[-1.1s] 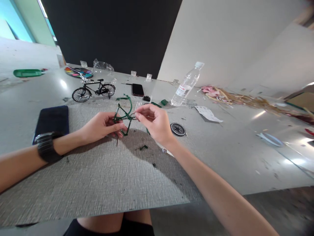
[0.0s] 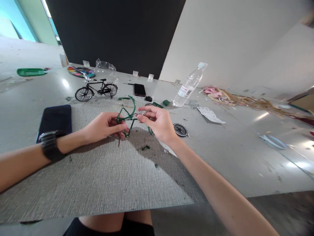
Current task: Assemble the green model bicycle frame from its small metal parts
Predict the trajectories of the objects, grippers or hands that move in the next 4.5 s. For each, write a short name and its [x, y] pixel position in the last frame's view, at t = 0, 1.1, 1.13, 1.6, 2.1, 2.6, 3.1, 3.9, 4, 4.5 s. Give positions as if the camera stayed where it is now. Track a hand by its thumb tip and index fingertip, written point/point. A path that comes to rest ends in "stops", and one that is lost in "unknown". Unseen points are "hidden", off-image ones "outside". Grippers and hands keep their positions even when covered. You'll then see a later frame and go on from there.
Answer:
green model bicycle frame: [127, 117] [128, 119] [128, 119] [128, 120] [128, 120] [126, 117] [121, 109] stops
left hand: [130, 127]/[127, 129] [129, 128]/[127, 131] [129, 128]/[127, 131] [130, 131]/[127, 132] [130, 129]/[127, 132] [128, 124]/[127, 129] [124, 112]/[123, 119] [122, 109]/[121, 118] stops
right hand: [136, 116]/[137, 111] [135, 116]/[138, 110] [135, 116]/[138, 109] [131, 124]/[138, 112] [131, 124]/[137, 114] [135, 118]/[138, 113] [157, 114]/[153, 113] [143, 122]/[137, 115] [144, 123]/[137, 116] [153, 120]/[149, 117]

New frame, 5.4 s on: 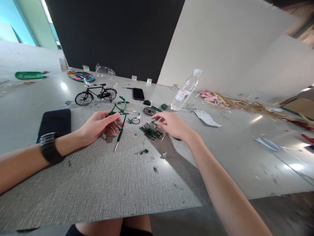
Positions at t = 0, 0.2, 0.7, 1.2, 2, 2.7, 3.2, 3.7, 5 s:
green V-shaped frame stay: hidden hidden hidden [146, 118] [147, 116] [144, 116] [142, 119] [134, 125] [137, 120]
left hand: [122, 114]/[120, 122] [122, 114]/[120, 122] [123, 114]/[120, 122] [123, 114]/[121, 122] [123, 115]/[120, 123] [125, 118]/[122, 123] [126, 124]/[122, 116] [126, 129]/[121, 114] [127, 122]/[121, 117]
right hand: [157, 123]/[150, 120] [155, 128]/[148, 124] [153, 127]/[145, 124] [151, 119]/[145, 120] [153, 116]/[146, 112] [144, 118]/[146, 111] [140, 121]/[142, 112] [133, 129]/[136, 118] [135, 125]/[136, 118]

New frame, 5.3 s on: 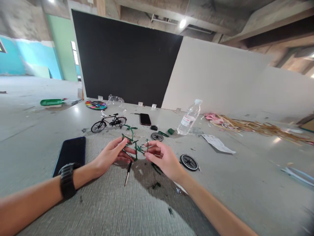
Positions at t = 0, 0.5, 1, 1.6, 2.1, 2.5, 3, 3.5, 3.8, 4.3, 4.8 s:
green model bicycle frame: [130, 144] [129, 144] [130, 144] [131, 144] [129, 142] [131, 145] [132, 149] [132, 152] [132, 151] [131, 150] [130, 146]
green V-shaped frame stay: [146, 150] [146, 151] [145, 156] [146, 159] [142, 151] [145, 155] [143, 158] [144, 158] [144, 158] [144, 158] [142, 162]
left hand: [132, 139]/[129, 145] [132, 139]/[128, 145] [131, 137]/[129, 145] [132, 137]/[130, 147] [128, 136]/[128, 145] [132, 138]/[130, 149] [136, 146]/[133, 152] [137, 158]/[134, 154] [137, 158]/[134, 155] [136, 148]/[133, 152] [131, 138]/[128, 152]
right hand: [145, 155]/[145, 147] [145, 155]/[145, 148] [146, 159]/[144, 148] [148, 163]/[144, 151] [144, 153]/[142, 144] [148, 158]/[145, 146] [144, 160]/[146, 159] [146, 159]/[147, 160] [145, 159]/[146, 159] [147, 158]/[146, 157] [148, 161]/[143, 158]

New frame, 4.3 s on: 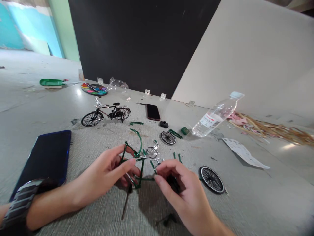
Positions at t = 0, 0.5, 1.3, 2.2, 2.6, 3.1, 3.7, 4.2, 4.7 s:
green model bicycle frame: [134, 161] [133, 157] [129, 150] [129, 154] [131, 156] [131, 158] [130, 157] [129, 158] [129, 161]
green V-shaped frame stay: [153, 176] [148, 178] [146, 179] [148, 166] [147, 168] [146, 168] [143, 174] [144, 174] [150, 169]
left hand: [142, 161]/[136, 162] [135, 147]/[129, 163] [135, 149]/[129, 154] [136, 153]/[130, 151] [137, 156]/[133, 151] [138, 158]/[134, 152] [138, 160]/[132, 155] [139, 160]/[133, 156] [140, 168]/[133, 161]
right hand: [157, 176]/[156, 173] [157, 176]/[150, 172] [151, 180]/[149, 177] [155, 168]/[148, 166] [153, 168]/[147, 166] [152, 168]/[147, 167] [151, 174]/[145, 174] [151, 174]/[146, 175] [158, 168]/[149, 163]

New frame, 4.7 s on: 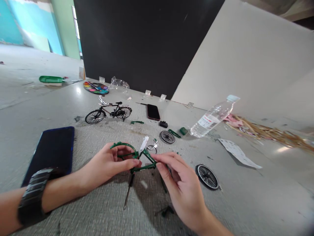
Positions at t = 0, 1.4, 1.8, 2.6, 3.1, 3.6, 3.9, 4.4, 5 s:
green model bicycle frame: [131, 157] [135, 161] [130, 162] [128, 164] [128, 166] [129, 164] [126, 165] [127, 166] [132, 173]
green V-shaped frame stay: [151, 164] [152, 163] [152, 164] [152, 162] [141, 171] [151, 164] [154, 160] [156, 161] [146, 174]
left hand: [142, 163]/[135, 157] [140, 155]/[143, 149] [139, 148]/[141, 151] [139, 147]/[138, 155] [138, 148]/[137, 155] [139, 147]/[138, 153] [138, 147]/[136, 154] [140, 149]/[140, 155] [140, 155]/[141, 158]
right hand: [158, 163]/[150, 159] [156, 165]/[151, 164] [156, 166]/[151, 163] [162, 168]/[154, 164] [145, 181]/[140, 180] [160, 169]/[152, 160] [165, 163]/[157, 159] [168, 165]/[161, 159] [155, 173]/[147, 172]

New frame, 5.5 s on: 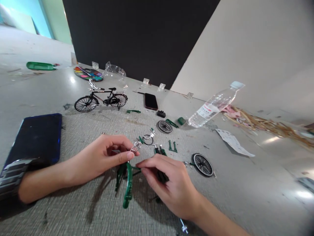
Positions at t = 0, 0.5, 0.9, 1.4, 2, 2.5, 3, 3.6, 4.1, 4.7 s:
green model bicycle frame: [126, 174] [126, 178] [126, 178] [126, 182] [126, 182] [126, 183] [125, 184] [125, 186] stops
green V-shaped frame stay: [137, 170] [137, 173] [135, 175] [135, 177] hidden hidden hidden hidden hidden hidden
left hand: [138, 153]/[136, 159] [137, 158]/[132, 164] [139, 157]/[134, 164] [138, 162]/[132, 169] [139, 163]/[131, 170] [139, 163]/[133, 170] [138, 167]/[135, 173] stops
right hand: [145, 169]/[138, 170] [143, 173]/[136, 173] [142, 174]/[135, 175] [140, 176]/[135, 177] [140, 177]/[134, 179] [139, 178]/[134, 180] [138, 180]/[133, 181] stops

